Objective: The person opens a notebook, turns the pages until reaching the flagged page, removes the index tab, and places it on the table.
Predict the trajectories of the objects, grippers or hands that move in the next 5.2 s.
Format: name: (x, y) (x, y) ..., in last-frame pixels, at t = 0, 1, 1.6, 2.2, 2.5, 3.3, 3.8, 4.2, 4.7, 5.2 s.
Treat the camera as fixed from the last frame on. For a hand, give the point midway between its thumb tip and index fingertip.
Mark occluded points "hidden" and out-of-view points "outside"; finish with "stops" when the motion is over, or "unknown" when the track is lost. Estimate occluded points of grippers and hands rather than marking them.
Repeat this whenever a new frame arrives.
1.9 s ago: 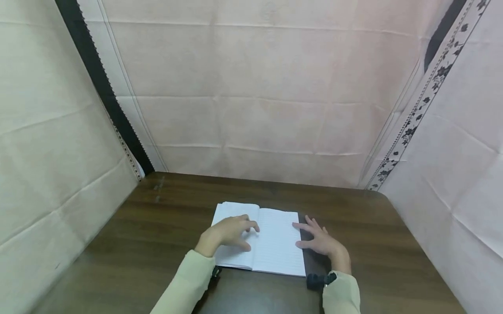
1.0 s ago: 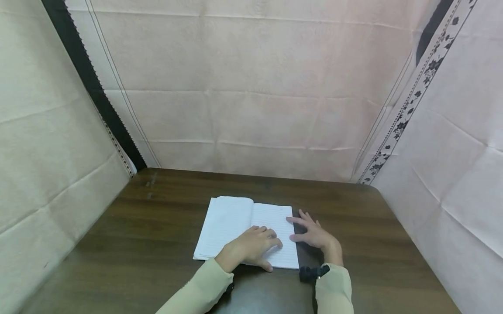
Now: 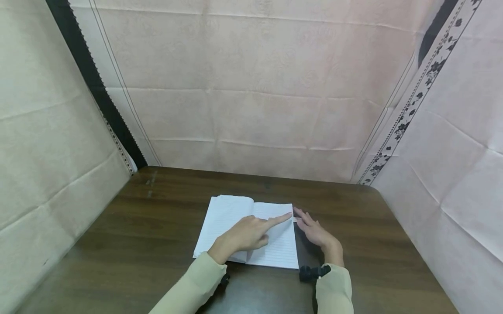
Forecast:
left hand: (276, 224) (223, 224) (211, 237) (237, 231) (247, 238) (270, 257) (274, 259) (276, 259) (275, 223) (259, 211)
right hand: (293, 215) (287, 227) (287, 226) (287, 226) (287, 226) (287, 226) (287, 224) (290, 220) (296, 216) (289, 223)

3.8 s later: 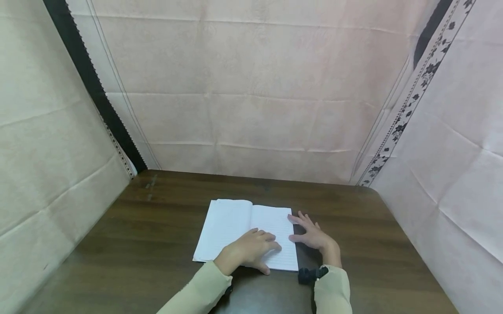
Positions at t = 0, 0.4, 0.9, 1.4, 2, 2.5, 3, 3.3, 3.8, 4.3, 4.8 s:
left hand: (274, 261) (276, 261) (275, 225) (258, 213) (237, 224) (226, 231) (218, 238) (214, 240) (223, 238) (248, 242) (257, 248)
right hand: (287, 226) (289, 222) (295, 218) (288, 225) stops

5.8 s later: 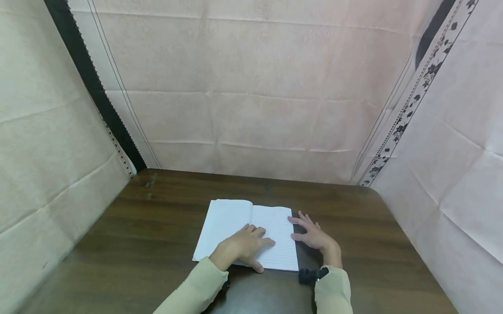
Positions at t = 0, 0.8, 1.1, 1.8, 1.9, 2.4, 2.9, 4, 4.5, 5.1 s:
left hand: (268, 258) (269, 260) (268, 260) (263, 248) (264, 243) (264, 222) (241, 222) (221, 242) (246, 242) (266, 254)

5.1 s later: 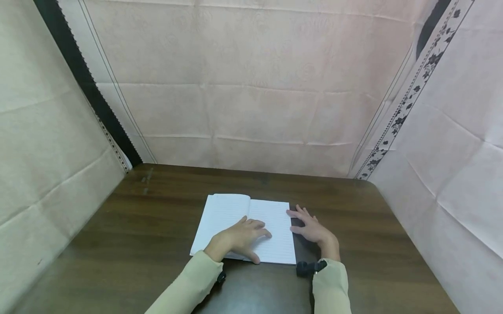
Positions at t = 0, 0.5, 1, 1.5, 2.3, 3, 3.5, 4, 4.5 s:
left hand: (263, 249) (271, 255) (270, 253) (271, 242) (258, 213) (225, 222) (213, 233) (234, 233) (246, 242)

